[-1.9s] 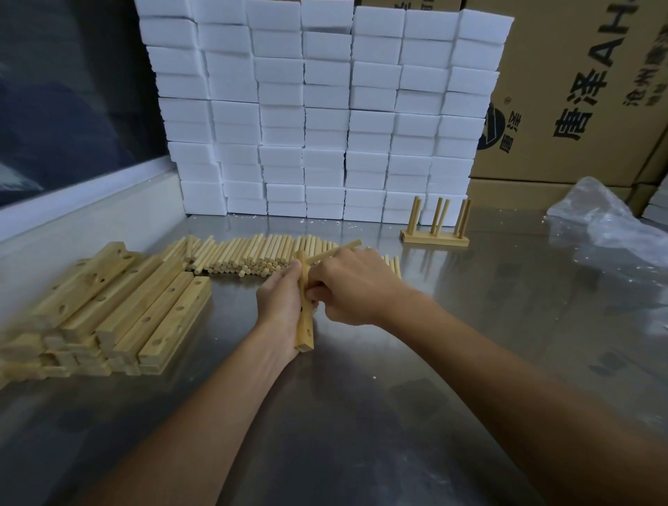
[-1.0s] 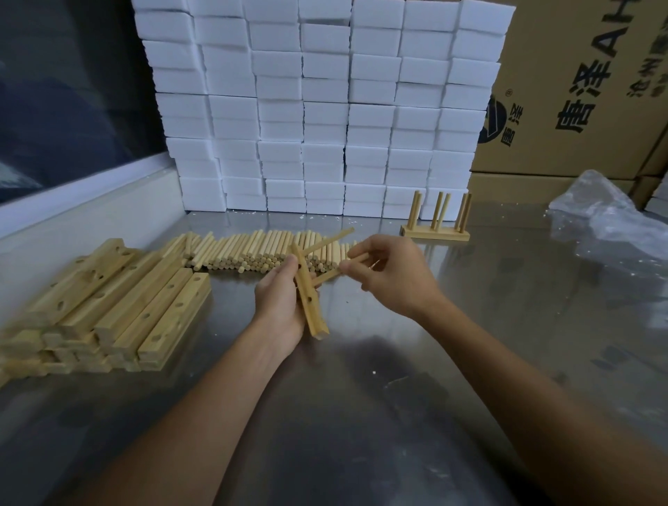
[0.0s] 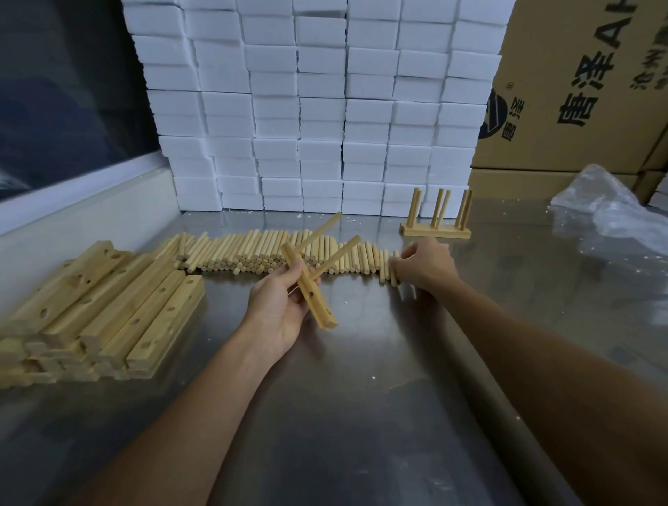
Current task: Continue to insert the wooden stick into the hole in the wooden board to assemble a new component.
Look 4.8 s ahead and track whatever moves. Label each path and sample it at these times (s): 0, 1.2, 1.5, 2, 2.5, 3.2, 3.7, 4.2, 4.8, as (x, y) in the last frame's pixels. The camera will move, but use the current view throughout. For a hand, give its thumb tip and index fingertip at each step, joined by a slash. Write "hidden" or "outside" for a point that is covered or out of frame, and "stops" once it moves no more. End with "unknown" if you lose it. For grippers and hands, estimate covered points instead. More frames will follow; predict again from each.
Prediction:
wooden base bar with holes: (310, 288) (309, 287) (309, 287) (308, 287) (308, 287) (292, 288) (297, 291) (305, 293) (304, 293)
wooden dowel stick: (337, 256) (335, 255) (335, 255) (332, 255) (333, 254) (318, 256) (328, 265) (342, 270) hidden
wooden dowel stick: (396, 266) (383, 247) (376, 253) (391, 255) (388, 273) (349, 290) (323, 311) hidden hidden
left hand: (303, 261)/(309, 262) (301, 262)/(309, 261) (301, 261)/(308, 262) (299, 262)/(307, 263) (300, 261)/(307, 262) (289, 257)/(306, 265) (296, 259)/(313, 267) (306, 265)/(315, 279) (304, 261)/(320, 271)
right hand: (392, 259)/(399, 268) (392, 275)/(386, 238) (379, 266)/(386, 245) (386, 266)/(386, 251) (383, 242)/(386, 262) (333, 285)/(332, 283) (310, 314)/(301, 315) (312, 312)/(321, 318) (311, 314)/(307, 310)

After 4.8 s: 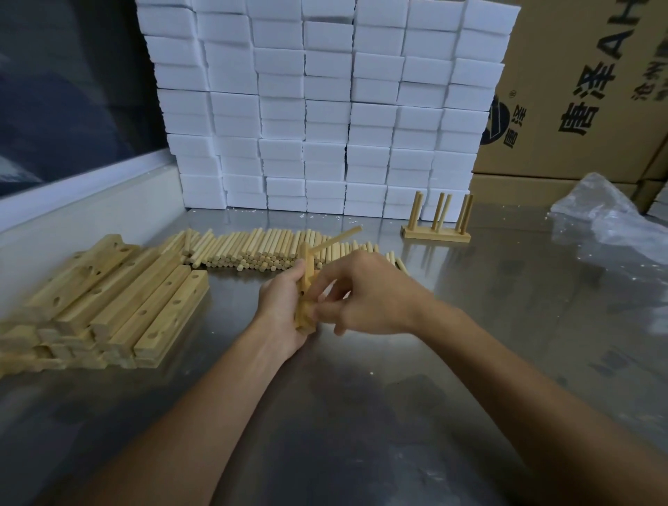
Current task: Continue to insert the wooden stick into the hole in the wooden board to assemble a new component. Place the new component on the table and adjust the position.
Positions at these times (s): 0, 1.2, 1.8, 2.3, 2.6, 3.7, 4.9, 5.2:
wooden base bar with holes: (306, 290) (326, 269) (393, 255) (439, 248) (439, 242) (445, 242) stops
wooden dowel stick: hidden (333, 232) (396, 223) (444, 222) (445, 218) (450, 218) stops
wooden dowel stick: hidden (369, 234) (433, 223) (471, 224) (472, 219) (478, 219) stops
left hand: (307, 259)/(322, 269) (318, 272)/(307, 262) (363, 256)/(344, 247) (411, 247)/(414, 245) (422, 244)/(421, 234) (397, 239)/(404, 236) (215, 250)/(218, 247) (169, 274)/(150, 266)
right hand: (312, 310)/(309, 306) (357, 261)/(368, 254) (422, 256)/(419, 249) (461, 250)/(463, 247) (469, 251)/(468, 247) (467, 254)/(465, 255) (402, 282)/(404, 277) (401, 281)/(404, 278)

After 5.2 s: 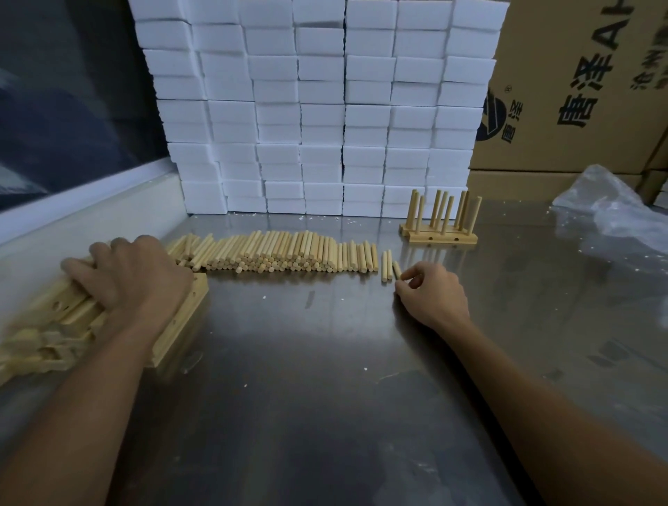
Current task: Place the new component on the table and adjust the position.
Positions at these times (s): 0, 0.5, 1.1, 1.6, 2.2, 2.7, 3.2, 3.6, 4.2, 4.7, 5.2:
wooden base bar with holes: (110, 297) (105, 302) (121, 296) (236, 206) (258, 263) (266, 280) (282, 290) (288, 292) (288, 292) (291, 293) (298, 296)
wooden dowel stick: (398, 271) (398, 271) (398, 271) (397, 272) (416, 264) (401, 249) (369, 262) (364, 269) (357, 257) (339, 276) (353, 266)
left hand: (169, 278)/(150, 271) (157, 270)/(155, 263) (165, 263)/(167, 245) (228, 208)/(227, 190) (265, 239)/(271, 225) (275, 242)/(287, 255) (294, 252)/(304, 257) (300, 254)/(310, 262) (299, 255)/(310, 260) (304, 256)/(315, 258) (312, 257)/(325, 258)
right hand: (397, 279)/(400, 276) (398, 279)/(401, 276) (399, 280)/(401, 278) (398, 279)/(399, 278) (418, 272)/(421, 280) (401, 259)/(399, 255) (361, 266)/(360, 254) (350, 266)/(350, 259) (358, 264)/(355, 243) (343, 286)/(334, 270) (344, 268)/(339, 260)

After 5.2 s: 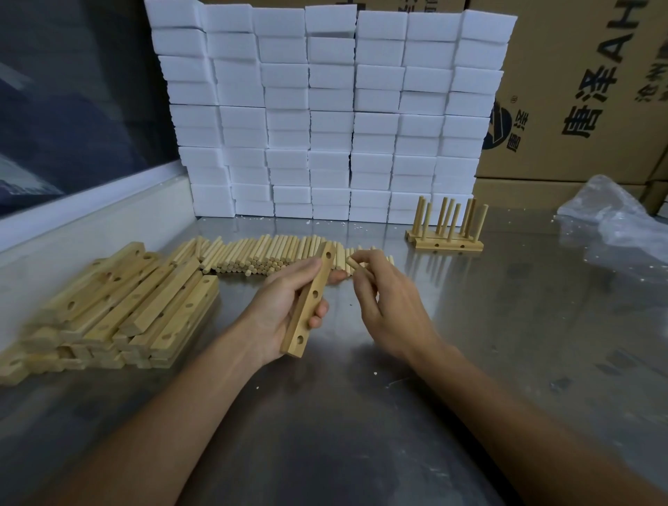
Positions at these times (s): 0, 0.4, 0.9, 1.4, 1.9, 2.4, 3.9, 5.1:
wooden base bar with holes: (309, 299) (314, 303) (316, 300) (316, 301) (324, 286) (326, 300) (297, 303) (296, 302)
wooden dowel stick: (362, 271) (364, 273) (362, 272) (350, 264) hidden hidden (319, 242) (319, 243)
wooden dowel stick: hidden hidden hidden hidden hidden hidden (392, 272) (379, 246)
left hand: (323, 261)/(335, 263) (334, 269)/(345, 264) (339, 269)/(341, 253) (339, 267)/(344, 246) (340, 264)/(346, 241) (339, 264)/(350, 253) (298, 263)/(315, 268) (298, 263)/(313, 269)
right hand: (355, 273)/(350, 264) (348, 268)/(352, 266) (347, 262)/(343, 257) (350, 252)/(349, 264) (354, 244)/(356, 268) (351, 243)/(354, 253) (400, 280)/(403, 288) (401, 236)/(405, 227)

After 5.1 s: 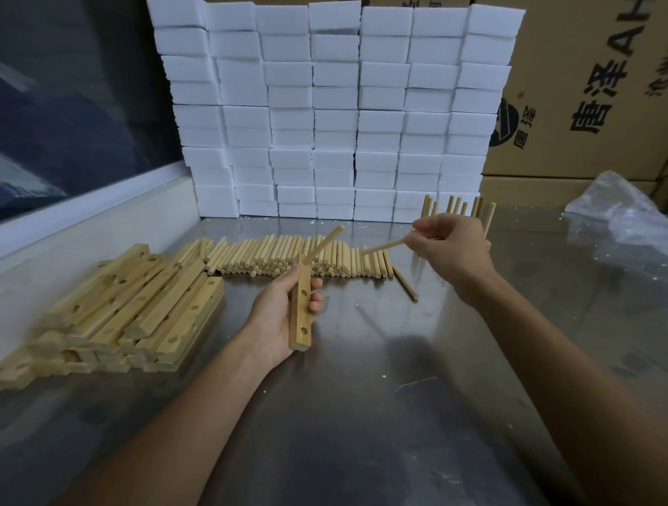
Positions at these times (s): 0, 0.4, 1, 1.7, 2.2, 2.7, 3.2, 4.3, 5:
wooden base bar with holes: (302, 304) (302, 304) (301, 302) (305, 299) (314, 302) (311, 302) (315, 300) (288, 298) (289, 298)
wooden dowel stick: (325, 243) (324, 243) (320, 240) (328, 235) (341, 244) (348, 249) (353, 248) (303, 237) (304, 237)
wooden dowel stick: (386, 246) (375, 287) (357, 265) (329, 289) (330, 288) (331, 287) hidden (311, 264) (311, 264)
wooden dowel stick: (405, 284) (405, 284) hidden hidden hidden hidden hidden (400, 279) (376, 247)
left hand: (304, 264)/(319, 269) (303, 264)/(317, 269) (301, 263)/(318, 275) (305, 255)/(320, 262) (315, 260)/(325, 264) (321, 260)/(326, 263) (322, 257)/(328, 261) (287, 264)/(299, 272) (287, 266)/(299, 274)
right hand: (409, 236)/(412, 227) (372, 267)/(378, 250) (344, 255)/(348, 254) (320, 291)/(311, 285) (325, 284)/(324, 293) (329, 289)/(322, 292) (326, 285)/(324, 289) (404, 286)/(408, 289) (397, 242)/(394, 263)

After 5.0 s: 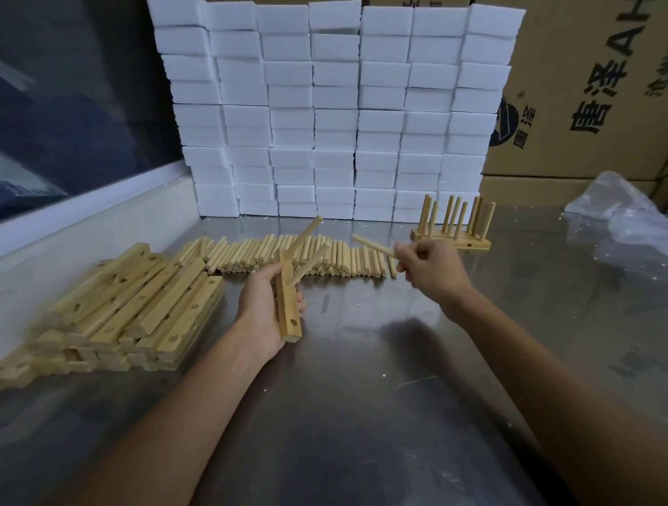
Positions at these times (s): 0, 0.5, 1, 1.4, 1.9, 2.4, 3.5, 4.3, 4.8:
wooden base bar with holes: (289, 297) (291, 299) (308, 305) (306, 305) (296, 297) (295, 297) (293, 291) (292, 291) (300, 296)
wooden dowel stick: (304, 236) (292, 234) (307, 224) (311, 232) (307, 236) (302, 235) (300, 230) (306, 232) (324, 242)
wooden dowel stick: (311, 263) (296, 260) (308, 261) (312, 263) (317, 263) (310, 262) (313, 256) (317, 260) (329, 272)
wooden dowel stick: (376, 246) (331, 282) (342, 281) (340, 279) (350, 265) (353, 262) (324, 288) (323, 309) hidden
wooden dowel stick: (391, 266) (400, 255) (457, 266) stops
left hand: (288, 265)/(299, 273) (287, 265)/(300, 266) (305, 268)/(322, 271) (305, 269)/(319, 272) (293, 264)/(304, 268) (289, 264)/(304, 267) (285, 257)/(301, 263) (288, 255)/(301, 265) (297, 266)/(304, 264)
right hand: (397, 241)/(394, 262) (348, 284)/(348, 282) (336, 281)/(343, 285) (335, 275)/(342, 282) (347, 265)/(342, 261) (361, 245)/(371, 246) (314, 291)/(317, 290) (313, 317)/(303, 309) (318, 320)/(310, 321)

